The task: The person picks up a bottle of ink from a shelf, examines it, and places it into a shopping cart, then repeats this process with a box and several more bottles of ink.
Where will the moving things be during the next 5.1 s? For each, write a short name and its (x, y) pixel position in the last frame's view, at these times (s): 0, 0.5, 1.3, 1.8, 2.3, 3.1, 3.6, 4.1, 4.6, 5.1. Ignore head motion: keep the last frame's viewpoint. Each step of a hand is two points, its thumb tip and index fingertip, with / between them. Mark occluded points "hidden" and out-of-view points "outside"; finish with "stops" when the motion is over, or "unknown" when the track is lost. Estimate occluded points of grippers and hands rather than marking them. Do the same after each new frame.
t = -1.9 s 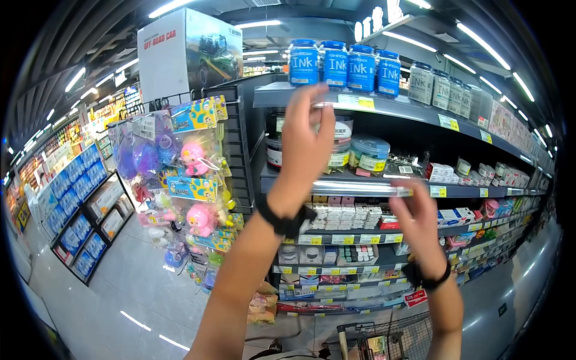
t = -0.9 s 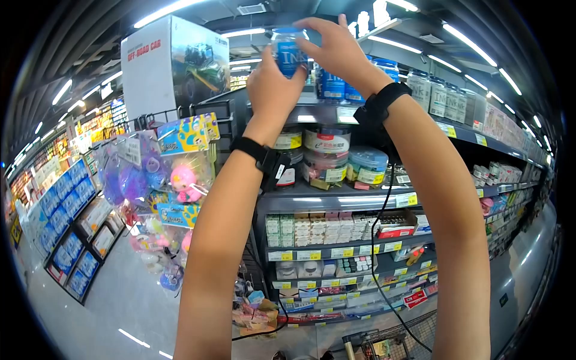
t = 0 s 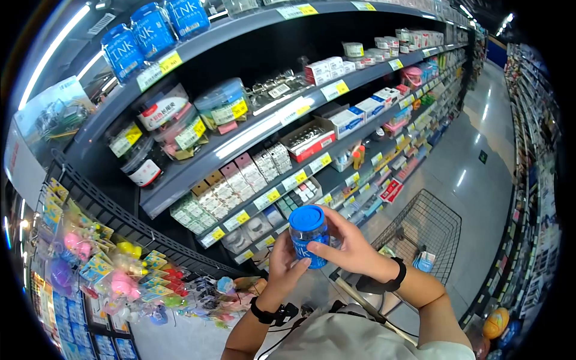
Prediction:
blue ink bottle: (309, 237) (304, 224) (317, 242) (343, 238) (348, 240) (328, 250) (326, 268) (325, 250) (324, 251) (329, 249)
left hand: (309, 257)/(297, 225) (286, 243)/(305, 210) (298, 237)/(323, 233) (339, 268)/(330, 234) (340, 266)/(335, 235) (324, 269)/(322, 224) (322, 280)/(325, 245) (314, 269)/(309, 236) (303, 255)/(309, 240) (307, 253)/(313, 239)
right hand: (310, 249)/(311, 208) (316, 228)/(317, 182) (318, 241)/(329, 216) (361, 211)/(338, 221) (357, 214)/(336, 228) (339, 236)/(312, 241) (336, 237)/(315, 241) (334, 227)/(319, 235) (331, 227)/(316, 237) (336, 225)/(321, 235)

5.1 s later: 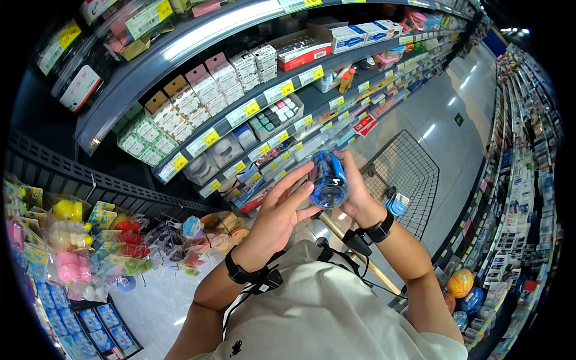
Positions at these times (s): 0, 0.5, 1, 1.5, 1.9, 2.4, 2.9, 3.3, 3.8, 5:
blue ink bottle: (328, 181) (356, 186) (388, 196) (403, 198) (421, 210) (396, 204) (363, 184) (351, 192) (405, 206) (459, 228)
left hand: (308, 186)/(312, 167) (335, 205)/(332, 164) (367, 208)/(370, 175) (372, 194)/(394, 189) (407, 205)/(402, 193) (397, 232)/(402, 174) (365, 229)/(376, 153) (349, 233)/(353, 154) (395, 240)/(403, 174) (453, 250)/(452, 190)
right hand: (337, 151)/(318, 162) (376, 156)/(363, 138) (413, 171)/(399, 150) (437, 176)/(405, 161) (441, 180)/(421, 166) (438, 194)/(423, 165) (402, 221)/(395, 157) (367, 243)/(391, 160) (409, 249)/(437, 182) (452, 261)/(482, 212)

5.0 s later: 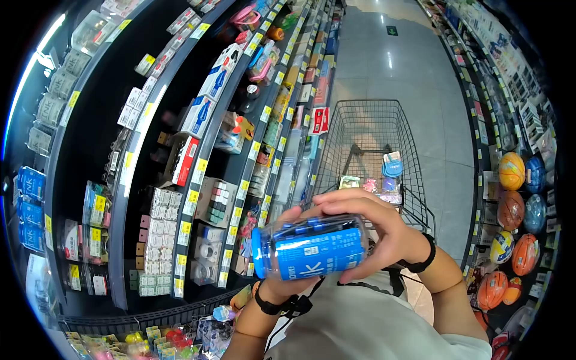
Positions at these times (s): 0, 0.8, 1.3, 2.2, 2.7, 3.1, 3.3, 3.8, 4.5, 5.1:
blue ink bottle: (311, 248) (271, 249) (268, 244) (261, 248) (241, 255) (227, 256) (226, 254) (309, 187) (372, 162) (373, 165)
left hand: (315, 277)/(294, 202) (275, 276)/(268, 220) (244, 256)/(282, 219) (233, 252)/(281, 228) (262, 277)/(244, 241) (245, 268)/(209, 247) (242, 262)/(208, 246) (313, 203)/(301, 178) (372, 169)/(371, 157) (372, 174)/(369, 161)
right hand: (342, 281)/(325, 211) (312, 262)/(298, 225) (315, 273)/(303, 245) (304, 277)/(295, 260) (268, 270)/(256, 243) (243, 264)/(238, 241) (241, 259)/(238, 243) (307, 203)/(310, 176) (369, 168)/(374, 157) (371, 172)/(377, 160)

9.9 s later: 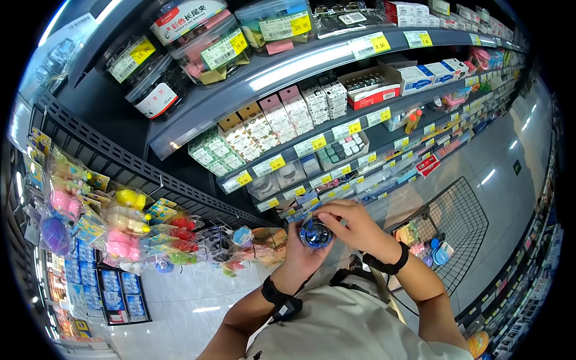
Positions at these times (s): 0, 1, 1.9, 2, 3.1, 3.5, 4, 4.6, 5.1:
blue ink bottle: (316, 232) (341, 220) (447, 224) (442, 223) (433, 229) stops
left hand: (299, 218)/(317, 215) (339, 214)/(331, 195) (446, 232)/(448, 217) (442, 231)/(443, 218) (448, 230)/(451, 218) (465, 194)/(467, 185) (424, 28)/outside unknown
right hand: (323, 218)/(319, 214) (362, 225)/(360, 213) (444, 231)/(452, 224) (440, 230)/(447, 225) (440, 230)/(454, 221) (460, 195)/(471, 180) (358, 18)/outside unknown

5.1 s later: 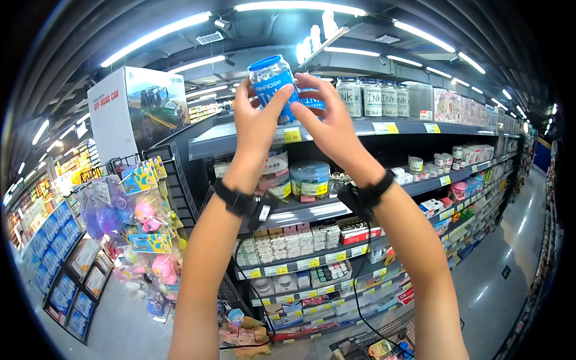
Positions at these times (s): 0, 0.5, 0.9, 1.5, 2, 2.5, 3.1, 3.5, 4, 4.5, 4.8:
blue ink bottle: (275, 89) (350, 298) (361, 310) (359, 322) (351, 334) (344, 334) (349, 328) (353, 326) (375, 333) (419, 323) (425, 319)
left hand: (290, 88)/(267, 78) (347, 297)/(345, 291) (357, 305)/(359, 303) (350, 309)/(363, 318) (348, 319)/(362, 330) (339, 319)/(352, 330) (344, 316)/(351, 324) (348, 314)/(354, 322) (372, 324)/(376, 327) (415, 332)/(416, 320) (419, 327)/(425, 313)
right hand: (292, 109)/(298, 80) (353, 304)/(356, 292) (373, 308)/(369, 302) (360, 318)/(368, 305) (358, 315)/(353, 323) (354, 318)/(346, 320) (362, 320)/(355, 316) (366, 319)/(360, 315) (382, 332)/(386, 323) (418, 331)/(425, 319) (423, 326)/(430, 314)

